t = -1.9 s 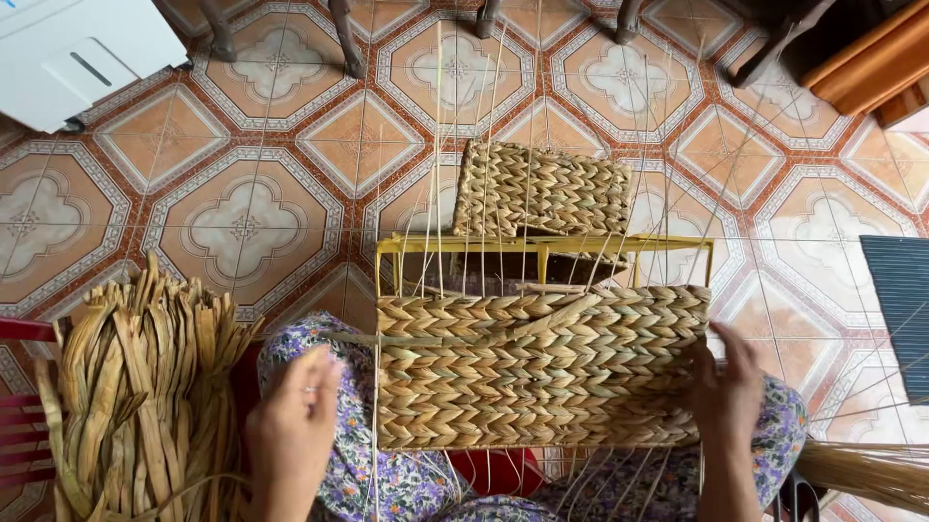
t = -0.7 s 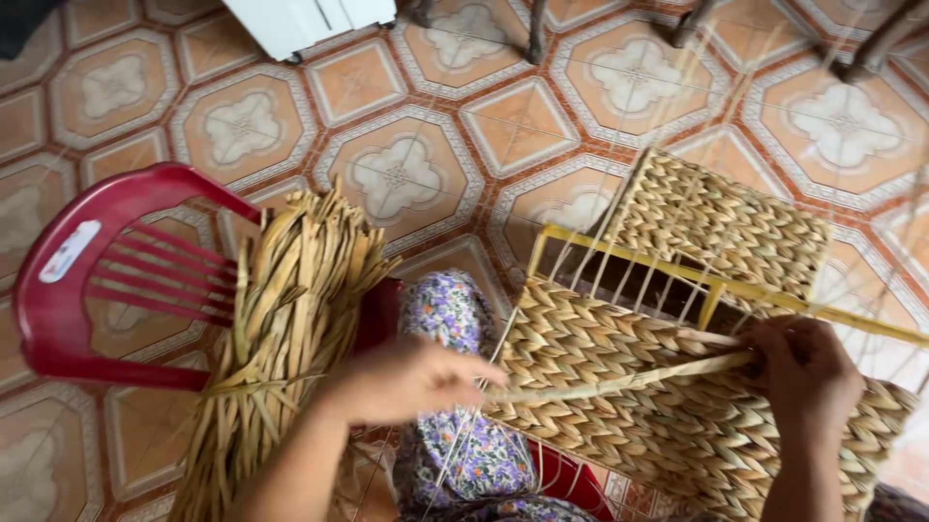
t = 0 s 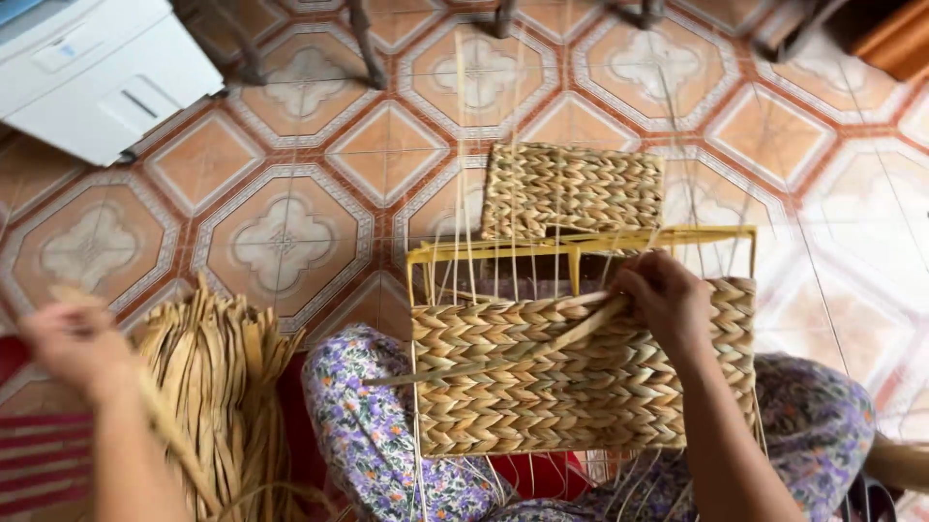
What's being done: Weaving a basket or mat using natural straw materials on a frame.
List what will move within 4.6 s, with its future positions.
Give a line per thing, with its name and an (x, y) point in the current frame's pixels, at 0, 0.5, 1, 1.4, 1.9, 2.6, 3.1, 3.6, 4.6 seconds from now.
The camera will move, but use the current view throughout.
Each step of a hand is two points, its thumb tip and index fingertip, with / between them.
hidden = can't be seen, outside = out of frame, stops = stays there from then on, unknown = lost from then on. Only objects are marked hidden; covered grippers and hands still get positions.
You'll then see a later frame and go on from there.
partly woven basket on yellow frame: (584, 360) (589, 340) (586, 334) (586, 336) (584, 336) (595, 332) (590, 333) (584, 332) (582, 342)
long dried straw strand: (163, 421) (265, 435) (265, 425) (230, 431) (428, 346) (426, 370) (412, 322) (426, 355) (508, 358)
short tapered straw strand: (501, 358) (511, 351) (517, 352) (514, 354) (608, 307) (512, 341) (436, 367) (478, 288) (553, 144)
left hand: (93, 322)/(83, 318) (384, 311)/(368, 306) (378, 340)/(370, 337) (308, 339)/(308, 337) (591, 334)/(597, 303) (631, 280)/(633, 272) (626, 280)/(617, 277) (582, 304)/(594, 292) (613, 247)/(613, 256)
right hand: (622, 274)/(625, 272) (638, 260)/(638, 262) (639, 253)/(636, 257) (646, 263)/(641, 261) (655, 272)/(652, 267) (665, 297)/(663, 289) (648, 306)/(652, 297) (639, 251)/(638, 254) (629, 272)/(627, 273)

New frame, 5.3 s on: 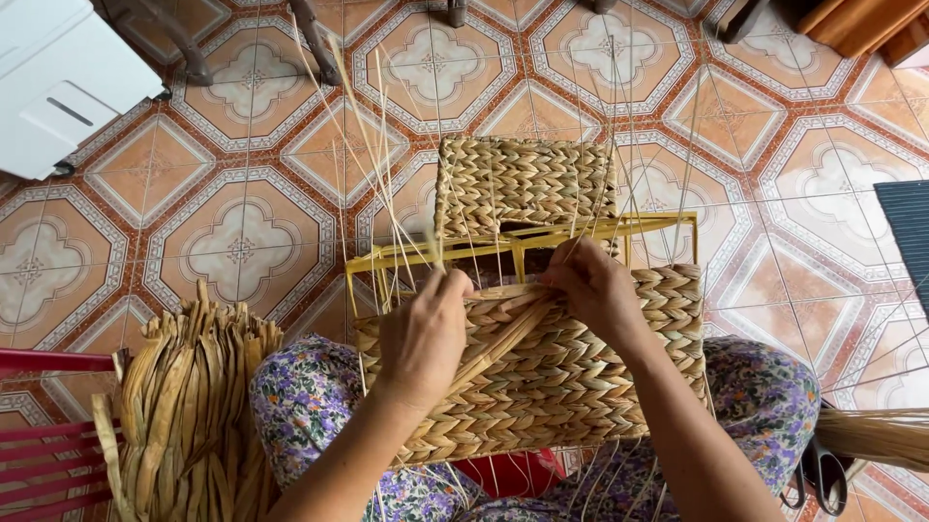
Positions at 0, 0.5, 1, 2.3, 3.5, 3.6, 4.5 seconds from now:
long dried straw strand: (479, 362) (362, 346) (370, 215) (542, 295) (588, 256) (679, 245) (710, 278)
short tapered straw strand: (457, 290) (434, 211) (435, 194) (496, 396) (515, 390) stops
left hand: (466, 292)/(462, 282) (502, 296)/(504, 287) (536, 347)/(518, 326) (396, 399)/(414, 388) (483, 276)/(469, 276) (478, 290)/(462, 285) (458, 297)/(462, 301)
right hand: (555, 273)/(555, 264) (533, 309)/(525, 277) (531, 276)/(535, 261) (544, 287)/(541, 282) (556, 257)/(550, 243) (574, 244)/(578, 244) (590, 270)/(595, 261)

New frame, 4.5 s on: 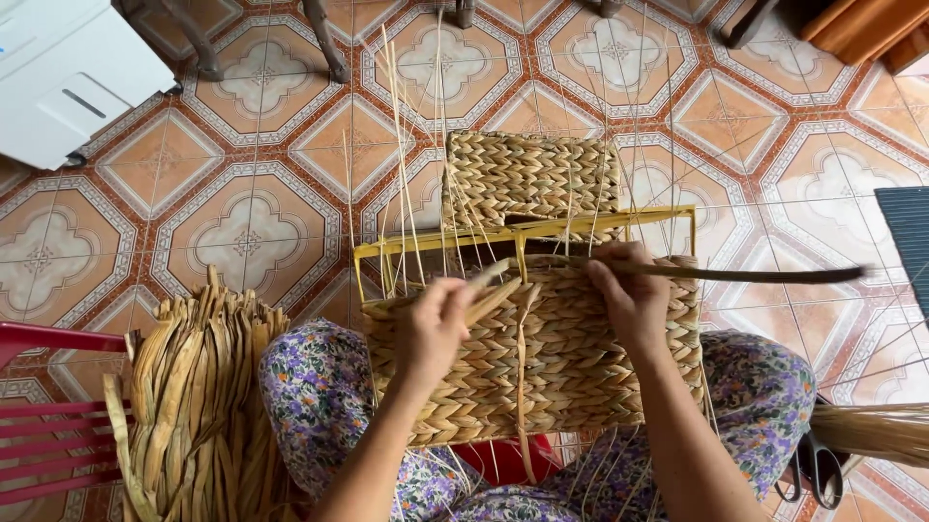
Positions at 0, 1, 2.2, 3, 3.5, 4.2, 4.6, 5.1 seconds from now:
long dried straw strand: (711, 274) (456, 314) (358, 331) (360, 341) (383, 367) (408, 381) (422, 389) (415, 393)
short tapered straw strand: (521, 380) (521, 380) (521, 380) (523, 381) (377, 258) (428, 188) (391, 269) (414, 277)
left hand: (464, 290)/(467, 293) (425, 342)/(424, 328) (355, 332)/(359, 315) (547, 366)/(499, 326) (446, 287)/(441, 272) (499, 284)/(492, 250) (423, 291)/(418, 296) (201, 360)/(192, 354)
right hand: (593, 265)/(598, 256) (708, 269)/(690, 253) (554, 262)/(552, 262) (556, 258)/(546, 252) (500, 285)/(492, 276) (501, 280)/(494, 268) (507, 264)/(506, 251) (673, 281)/(665, 274)

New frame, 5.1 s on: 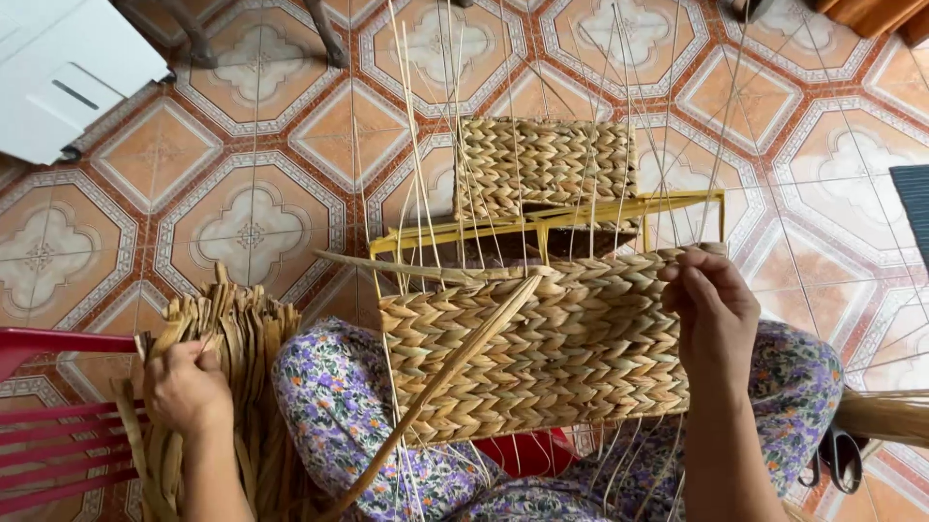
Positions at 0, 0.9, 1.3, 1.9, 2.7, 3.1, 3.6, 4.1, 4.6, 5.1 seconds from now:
long dried straw strand: (433, 389) (431, 390) (449, 379) (447, 390) (415, 344) (451, 329) (418, 356) (476, 304) (460, 269) (444, 234)
long dried straw strand: (196, 370) (240, 229) (316, 376) (330, 388) (409, 243) (396, 312) (189, 325) (355, 355) (427, 294) (321, 284)
short tapered straw strand: (428, 271) (427, 269) (394, 262) (390, 251) (425, 278) (372, 279) hidden hidden hidden hidden
left hand: (210, 359)/(202, 352) (255, 237)/(255, 237) (521, 273)/(523, 266) (510, 273)/(515, 271) (407, 248)/(380, 231) (500, 238)/(509, 249) (435, 264)/(386, 194) (481, 328)/(452, 278) (430, 307)/(437, 286) (468, 263)/(448, 239)
right hand: (697, 270)/(689, 263) (549, 253)/(546, 233) (556, 270)/(559, 264) (535, 257)/(542, 253) (502, 267)/(502, 262) (522, 255)/(521, 251) (502, 261)/(494, 263) (498, 257)/(502, 243) (480, 292)/(475, 279) (493, 266)/(498, 252)

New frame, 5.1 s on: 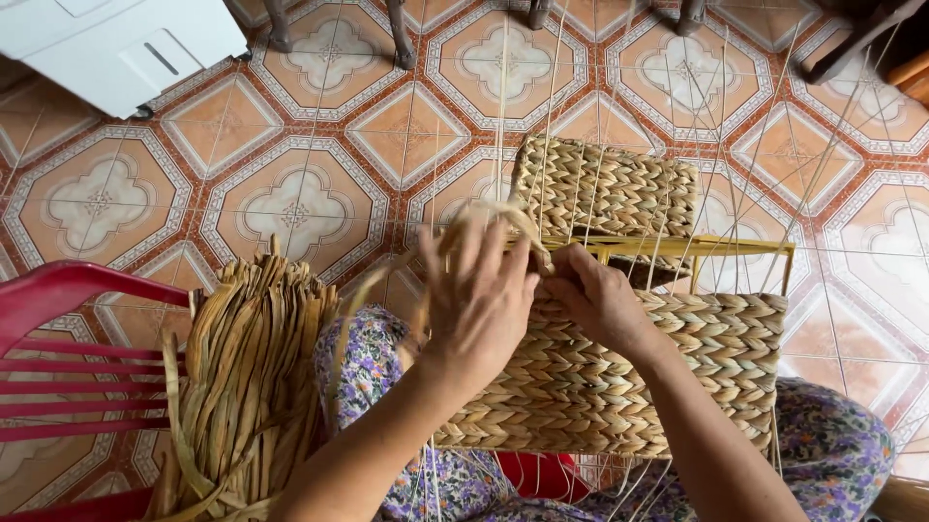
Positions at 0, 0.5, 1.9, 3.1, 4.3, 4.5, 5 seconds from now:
long dried straw strand: (504, 239) (494, 202) hidden hidden hidden hidden hidden
long dried straw strand: (385, 268) (440, 284) (396, 360) (549, 349) (438, 294) (405, 230) (389, 311)
left hand: (533, 272)/(518, 246) (516, 335)/(514, 325) (490, 286)/(481, 277) (498, 257)/(516, 269) (424, 300)/(416, 283) (455, 311)/(437, 283) (484, 226)/(482, 255)
right hand: (550, 279)/(558, 266) (547, 275)/(549, 262) (541, 268)/(546, 260) (524, 275)/(525, 266) (492, 301)/(482, 284) (496, 279)/(500, 274) (513, 271)/(513, 267)

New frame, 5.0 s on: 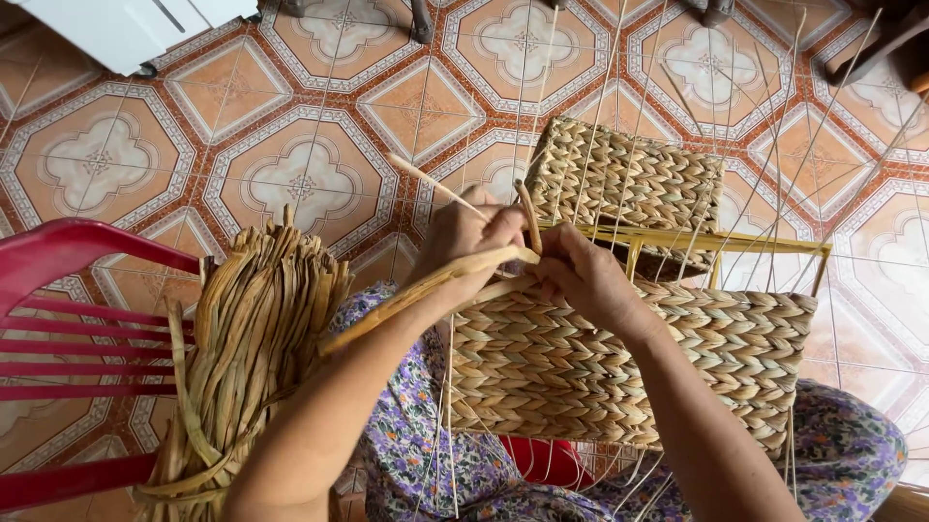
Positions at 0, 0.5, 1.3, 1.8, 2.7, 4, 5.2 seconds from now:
long dried straw strand: (414, 294) (439, 370) (400, 427) (275, 286) (252, 311) (376, 221) (397, 387)
left hand: (517, 214)/(510, 244) (465, 251)/(401, 159) (482, 305)/(502, 266) (420, 273)/(423, 258) (475, 272)/(456, 236) (467, 264)/(463, 279) (443, 280)/(432, 276)
right hand: (541, 262)/(541, 258) (513, 265)/(512, 264) (521, 255)/(529, 252) (489, 279)/(489, 268) (502, 267)/(492, 259) (493, 259)/(496, 243) (479, 252)/(483, 245)

